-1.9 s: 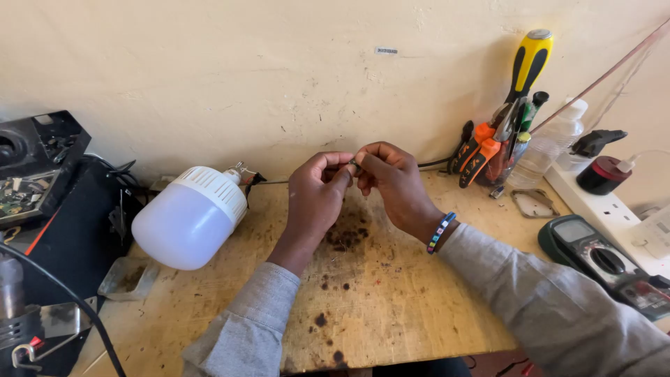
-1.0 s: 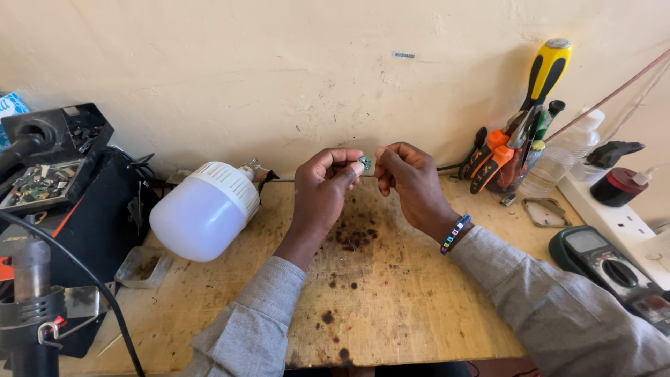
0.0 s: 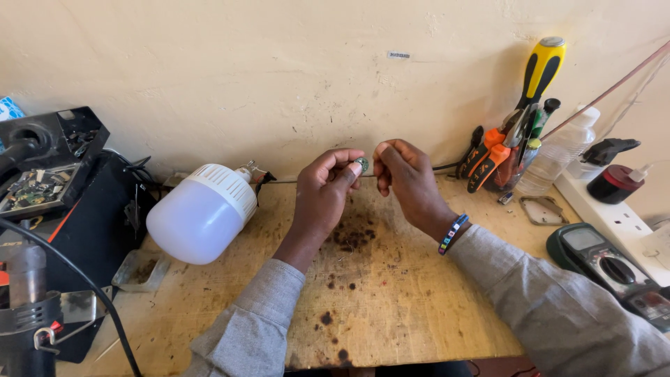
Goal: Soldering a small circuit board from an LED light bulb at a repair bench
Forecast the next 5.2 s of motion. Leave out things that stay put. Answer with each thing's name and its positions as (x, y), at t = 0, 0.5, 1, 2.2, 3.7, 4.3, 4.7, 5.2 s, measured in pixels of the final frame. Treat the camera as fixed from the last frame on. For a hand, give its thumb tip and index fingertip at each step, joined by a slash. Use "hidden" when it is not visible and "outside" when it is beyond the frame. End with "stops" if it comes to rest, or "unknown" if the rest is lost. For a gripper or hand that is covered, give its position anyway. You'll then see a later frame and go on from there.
small green circuit board: (361, 164) hidden hidden (358, 209) stops
black corded soldering iron: (15, 153) (15, 153) (15, 153) (388, 159) (224, 179) (239, 168) (274, 153) (408, 152)
large white LED bulb: (202, 213) (202, 213) (202, 213) (202, 213) (145, 147) (144, 149) (131, 148) (208, 220)
left hand: (354, 166)/(360, 152) (347, 167)/(351, 155) (362, 186)/(353, 187) (284, 174)/(269, 162) (177, 143)/(85, 120) (179, 148)/(85, 124) (167, 143)/(70, 122) (241, 216)/(217, 172)
right hand: (381, 147)/(372, 158) (376, 151)/(376, 147) (183, 139)/(167, 140) (388, 125)/(376, 141) (197, 182)/(199, 177) (210, 182)/(211, 174) (244, 160)/(243, 156) (420, 124)/(414, 132)

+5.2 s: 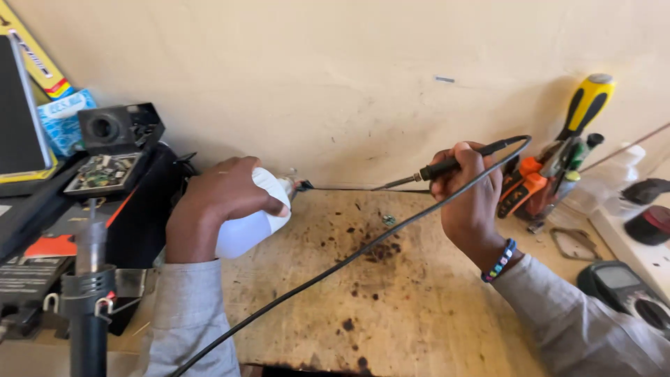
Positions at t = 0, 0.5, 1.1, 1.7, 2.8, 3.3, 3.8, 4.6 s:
small green circuit board: (388, 221) (388, 221) (385, 211) (361, 190) stops
black corded soldering iron: (442, 169) (449, 167) (432, 185) (416, 201) (415, 203) (415, 203) (418, 202) (420, 201)
left hand: (281, 214)/(261, 171) (363, 209)/(369, 205) (383, 217)/(383, 209) (359, 196)/(358, 186) (358, 199)/(360, 189) stops
right hand: (460, 144)/(453, 151) (411, 157)/(441, 159) (406, 178)/(427, 177) (395, 194)/(407, 192) (389, 194)/(403, 194) (391, 193)/(405, 192) stops

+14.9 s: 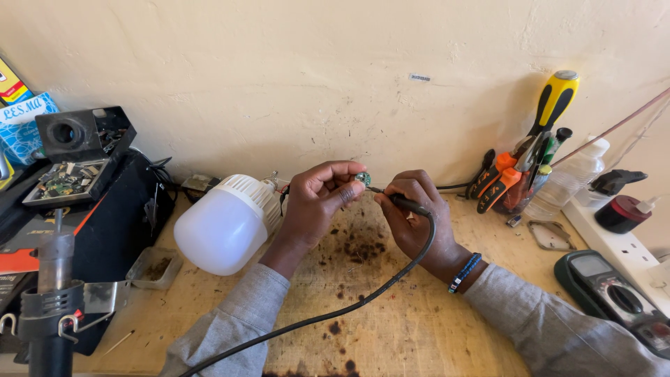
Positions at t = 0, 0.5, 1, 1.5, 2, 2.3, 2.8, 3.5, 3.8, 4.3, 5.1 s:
small green circuit board: (362, 178) (362, 183) (362, 181) (364, 183) (361, 180) (360, 179) (362, 178) (346, 175) (342, 180) stops
left hand: (362, 185)/(360, 169) (355, 174)/(359, 177) (356, 175)/(359, 172) (358, 178)/(358, 171) (358, 181)/(357, 167) (358, 184)/(356, 170) (363, 181)/(359, 165) (345, 176)/(340, 166) (341, 180)/(338, 171) stops

